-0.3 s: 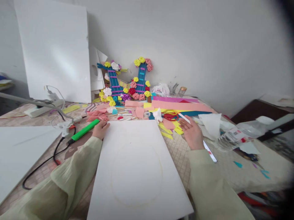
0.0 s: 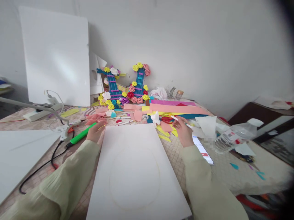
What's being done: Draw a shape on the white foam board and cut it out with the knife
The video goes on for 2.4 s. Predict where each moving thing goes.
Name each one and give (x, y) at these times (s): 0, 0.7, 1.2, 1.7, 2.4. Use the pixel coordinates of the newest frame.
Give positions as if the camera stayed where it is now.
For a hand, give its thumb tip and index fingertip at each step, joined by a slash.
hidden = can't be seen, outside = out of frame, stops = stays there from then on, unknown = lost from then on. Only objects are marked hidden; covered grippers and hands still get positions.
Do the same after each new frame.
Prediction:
white marker with orange tip: (182, 123) (161, 121) (168, 132) (169, 129) (176, 142)
small white marker cap: hidden hidden hidden (130, 122) (142, 142)
left hand: (108, 124)/(106, 122) (103, 141)/(105, 137) (123, 123)/(122, 120) (130, 123)/(130, 124) (143, 145)/(144, 143)
right hand: (179, 119)/(176, 119) (156, 118)/(155, 118) (163, 129)/(162, 129) (179, 123)/(167, 126) (181, 131)/(167, 141)

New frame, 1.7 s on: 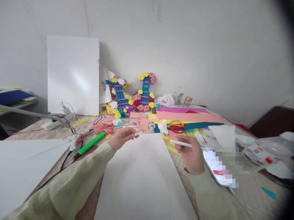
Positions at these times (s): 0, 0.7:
white marker with orange tip: (179, 143) (189, 164)
small white marker cap: (137, 133) (150, 161)
left hand: (136, 134)/(137, 135) (150, 164)/(152, 161)
right hand: (191, 137)/(177, 139) (195, 151)/(178, 163)

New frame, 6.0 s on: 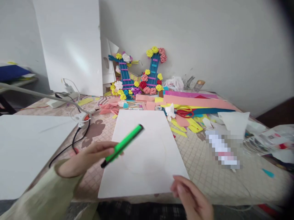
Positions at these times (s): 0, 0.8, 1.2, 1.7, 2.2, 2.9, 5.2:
green utility knife: (123, 145) (164, 186) (169, 191) (171, 194) (176, 201) (229, 187) (230, 197)
left hand: (116, 148)/(121, 146) (140, 181)/(142, 171) (151, 184)/(151, 184) (153, 189)/(154, 186) (155, 195)/(156, 192) (117, 154)/(120, 147) (116, 113)/(113, 107)

